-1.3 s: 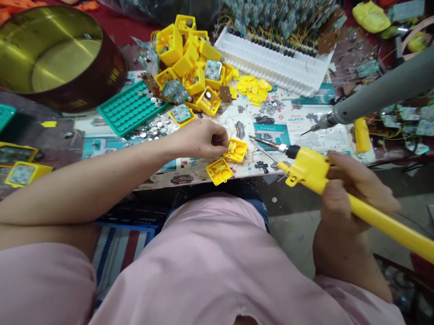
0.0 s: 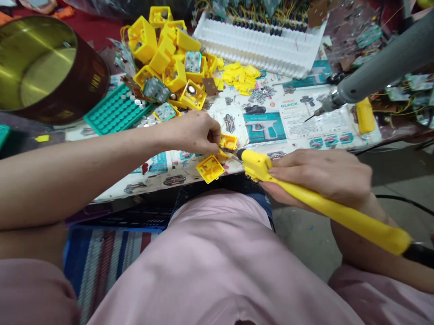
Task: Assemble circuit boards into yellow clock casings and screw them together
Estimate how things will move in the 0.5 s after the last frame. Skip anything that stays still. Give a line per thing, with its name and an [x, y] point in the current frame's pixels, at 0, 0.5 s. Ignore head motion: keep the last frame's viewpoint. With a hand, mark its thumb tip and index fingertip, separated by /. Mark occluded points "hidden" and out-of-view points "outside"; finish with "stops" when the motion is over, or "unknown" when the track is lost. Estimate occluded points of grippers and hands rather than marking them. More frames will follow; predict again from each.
yellow soldering gun: [298, 192] [309, 191]
right hand: [268, 183]/[273, 181] [269, 186]/[280, 173]

